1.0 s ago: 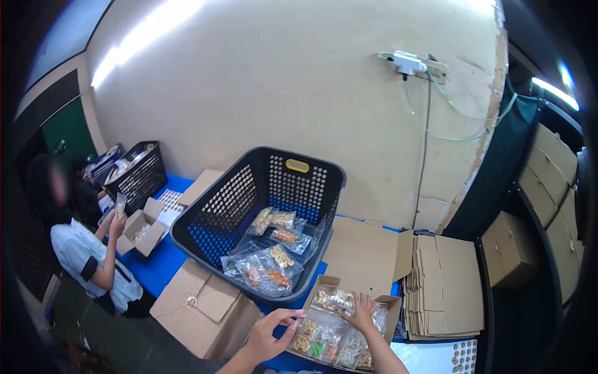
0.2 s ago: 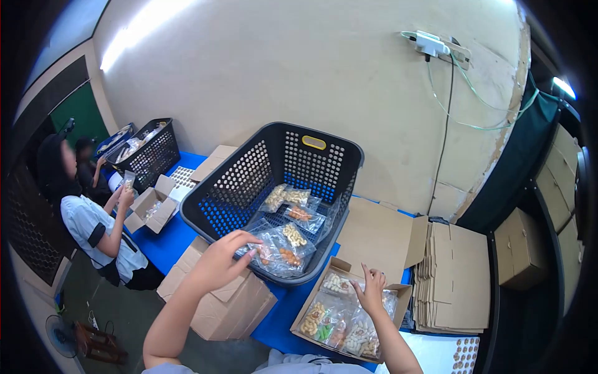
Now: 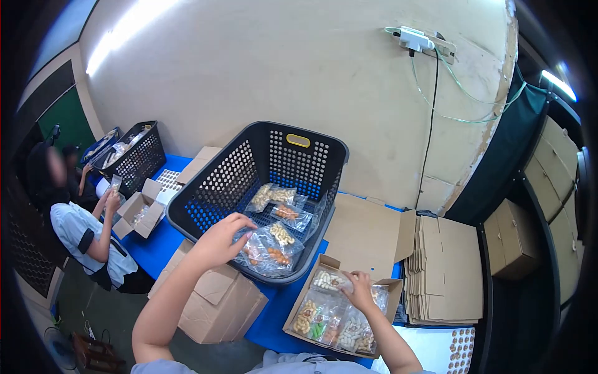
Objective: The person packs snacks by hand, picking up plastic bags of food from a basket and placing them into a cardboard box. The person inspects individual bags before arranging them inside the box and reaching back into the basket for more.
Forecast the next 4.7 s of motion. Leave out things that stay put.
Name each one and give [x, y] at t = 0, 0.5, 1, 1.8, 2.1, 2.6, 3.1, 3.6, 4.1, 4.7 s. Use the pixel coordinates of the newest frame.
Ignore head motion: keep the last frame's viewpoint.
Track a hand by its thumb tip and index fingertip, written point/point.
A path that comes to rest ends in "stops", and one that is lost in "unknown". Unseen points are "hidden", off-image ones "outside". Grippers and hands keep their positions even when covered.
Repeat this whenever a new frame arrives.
clear bag of orange snacks: [289, 214] [289, 214] [298, 213] [289, 201] [294, 189] [360, 172] [401, 290] [379, 310] [349, 312] [345, 316]
left hand: [249, 236]/[254, 229] [333, 244]/[333, 217] [296, 212]/[291, 197] [286, 235]/[291, 228] [293, 193]/[293, 191] [348, 175]/[343, 154] [389, 290]/[394, 281] [343, 314]/[348, 304] [343, 313]/[345, 307] [335, 311]/[339, 309]
right hand: [341, 288]/[345, 272] [355, 276]/[356, 267] [360, 202]/[357, 196] [302, 198]/[299, 186] [302, 189]/[302, 168] [374, 185]/[374, 174] [399, 291]/[402, 278] [376, 308]/[378, 300] [356, 311]/[349, 307] [349, 316]/[343, 309]

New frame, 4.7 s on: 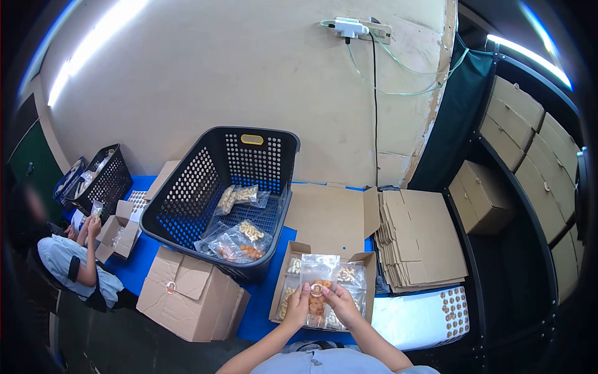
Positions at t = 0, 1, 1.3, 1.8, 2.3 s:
clear bag of orange snacks: [318, 288] [330, 293] [322, 287] [332, 279] [335, 297]
left hand: [310, 287]/[315, 287] [307, 287]/[309, 277] [319, 291]/[318, 283] [316, 293]/[316, 277] [324, 299]/[328, 294]
right hand: [324, 289]/[318, 284] [334, 286]/[326, 281] [324, 282]/[327, 274] [343, 278]/[332, 273] [337, 292]/[344, 290]

